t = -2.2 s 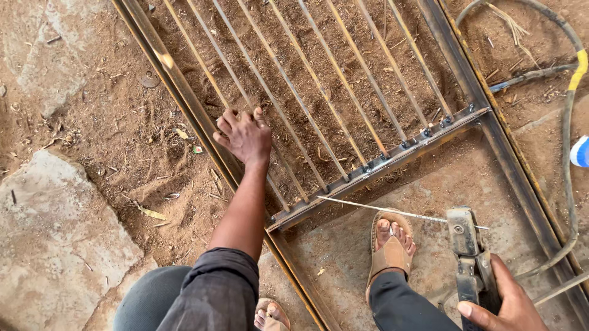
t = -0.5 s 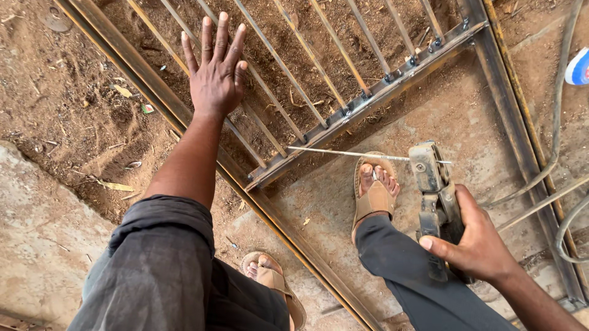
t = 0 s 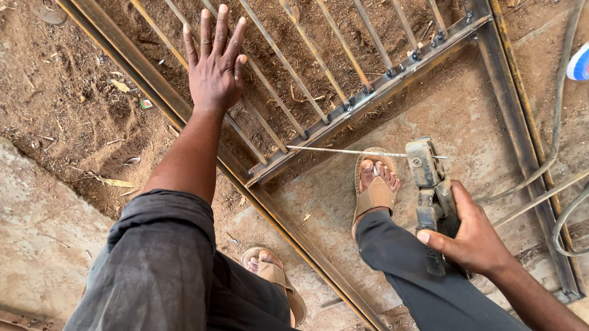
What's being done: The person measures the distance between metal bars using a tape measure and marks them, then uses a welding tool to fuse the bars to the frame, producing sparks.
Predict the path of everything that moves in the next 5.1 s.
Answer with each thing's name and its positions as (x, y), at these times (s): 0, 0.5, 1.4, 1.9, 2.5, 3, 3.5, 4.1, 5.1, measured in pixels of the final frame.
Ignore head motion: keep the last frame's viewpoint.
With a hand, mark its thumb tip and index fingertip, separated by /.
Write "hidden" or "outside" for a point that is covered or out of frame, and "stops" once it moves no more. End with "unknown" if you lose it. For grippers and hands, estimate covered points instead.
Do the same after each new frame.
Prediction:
welding electrode holder with rod: (433, 200) (432, 202) (431, 201) (428, 195) (395, 202) (395, 205) (394, 205) (529, 162) outside
right hand: (422, 235)/(440, 183) (420, 236)/(438, 184) (419, 238)/(437, 185) (412, 236)/(424, 178) (385, 239)/(395, 190) (389, 244)/(400, 190) (388, 243)/(399, 186) (464, 205)/(539, 151) (574, 30)/outside

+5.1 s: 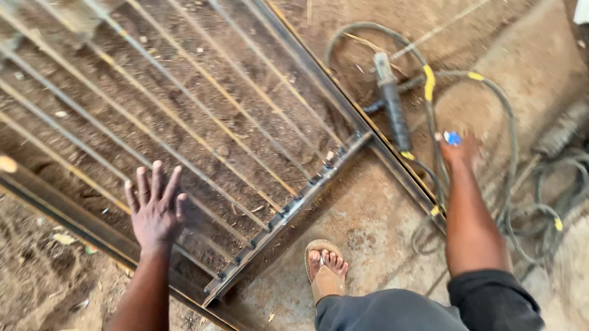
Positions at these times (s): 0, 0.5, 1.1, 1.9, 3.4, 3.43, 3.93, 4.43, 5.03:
welding electrode holder with rod: (392, 103) (392, 103) (392, 103) (392, 103) (363, 72) (364, 66) outside outside outside
blue and white tape measure: (451, 139) (470, 130) (234, 150) outside outside outside outside outside outside
left hand: (185, 194)/(179, 167) (178, 192)/(166, 165) (213, 145)/(224, 132) outside outside outside outside outside outside
right hand: (435, 126)/(463, 120) (446, 113)/(481, 114) (278, 190)/(268, 160) (154, 182)/(173, 145) (361, 61)/(373, 77) (364, 56)/(374, 73) outside outside outside

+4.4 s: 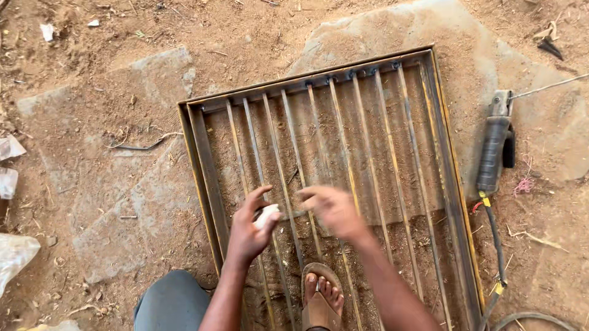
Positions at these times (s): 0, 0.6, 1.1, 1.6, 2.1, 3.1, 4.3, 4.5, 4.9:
blue and white tape measure: (266, 217) (204, 181) (117, 233) outside (106, 232) (196, 128) (198, 125) stops
left hand: (280, 212)/(268, 188) (219, 174)/(219, 172) (128, 218)/(125, 214) outside (116, 222)/(114, 218) (206, 123)/(203, 121) (205, 125)/(202, 120) (204, 121)/(201, 118) (203, 119)/(200, 116)
right hand: (306, 202)/(301, 193) (336, 138)/(335, 133) (306, 311)/(302, 307) outside outside (289, 153)/(305, 152) (294, 161)/(308, 163) stops

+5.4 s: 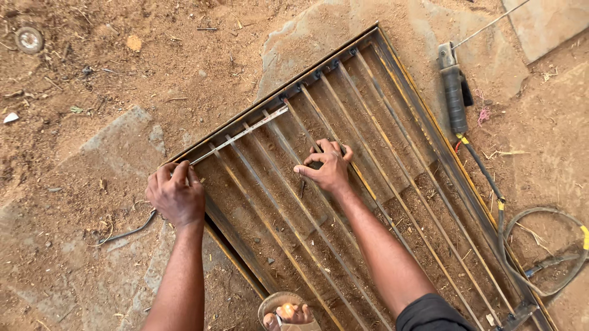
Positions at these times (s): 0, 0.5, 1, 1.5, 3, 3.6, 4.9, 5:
blue and white tape measure: (182, 173) (169, 192) (162, 192) (187, 178) (188, 179) (163, 192) stops
left hand: (189, 167)/(186, 167) (176, 186)/(171, 183) (168, 187)/(163, 184) (194, 174)/(192, 171) (193, 173)/(189, 172) (169, 187)/(166, 184) stops
right hand: (293, 173)/(307, 169) (282, 183)/(289, 169) (286, 175)/(287, 170) (295, 161)/(300, 153) (295, 160)/(298, 158) (292, 169)/(291, 166) (276, 183)/(288, 176) (276, 183)/(288, 177)

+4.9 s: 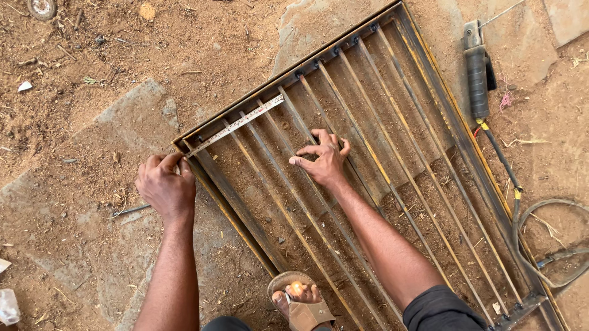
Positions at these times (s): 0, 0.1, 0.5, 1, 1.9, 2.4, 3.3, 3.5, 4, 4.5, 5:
blue and white tape measure: (177, 166) (177, 166) (177, 167) (178, 166) (177, 166) (156, 183) (193, 161) (201, 150) (202, 152) (284, 174) hidden
left hand: (183, 159)/(179, 158) (184, 160)/(179, 158) (183, 159)/(179, 157) (183, 159)/(180, 158) (184, 160)/(180, 158) (162, 173)/(158, 171) (199, 155)/(195, 152) (205, 145)/(202, 143) (206, 147)/(202, 146) (303, 173)/(283, 153) (312, 175)/(313, 139)
right hand: (290, 163)/(301, 157) (290, 163)/(301, 158) (290, 163)/(301, 158) (291, 163)/(302, 158) (291, 162)/(302, 157) (291, 160)/(298, 141) (312, 148)/(315, 139) (312, 147)/(315, 138) (313, 147)/(315, 141) stops

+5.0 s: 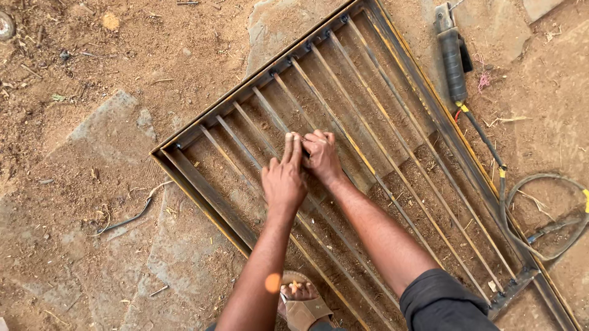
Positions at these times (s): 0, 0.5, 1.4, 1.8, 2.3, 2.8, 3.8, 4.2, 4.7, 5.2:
welding electrode holder with rod: (451, 54) (451, 54) (440, 53) (390, 82) (309, 211) (293, 204) (289, 213) (277, 120) (269, 76) (280, 68)
blue and white tape measure: hidden hidden hidden hidden hidden hidden hidden hidden (229, 248) (235, 229)
left hand: (296, 173)/(293, 137) (306, 175)/(294, 132) (292, 173)/(296, 134) (289, 168)/(294, 134) (311, 172)/(293, 141) (298, 156)/(293, 132) (304, 163)/(291, 133) (302, 180)/(287, 142) (227, 235)/(215, 224) (235, 217)/(228, 206)
right hand: (296, 146)/(299, 140) (350, 122)/(343, 115) (434, 76)/(456, 67) (404, 123)/(412, 110) (329, 214)/(325, 188) (323, 215)/(316, 188) (317, 220)/(315, 189) (299, 140)/(313, 103) (288, 98)/(289, 67) (308, 88)/(320, 69)

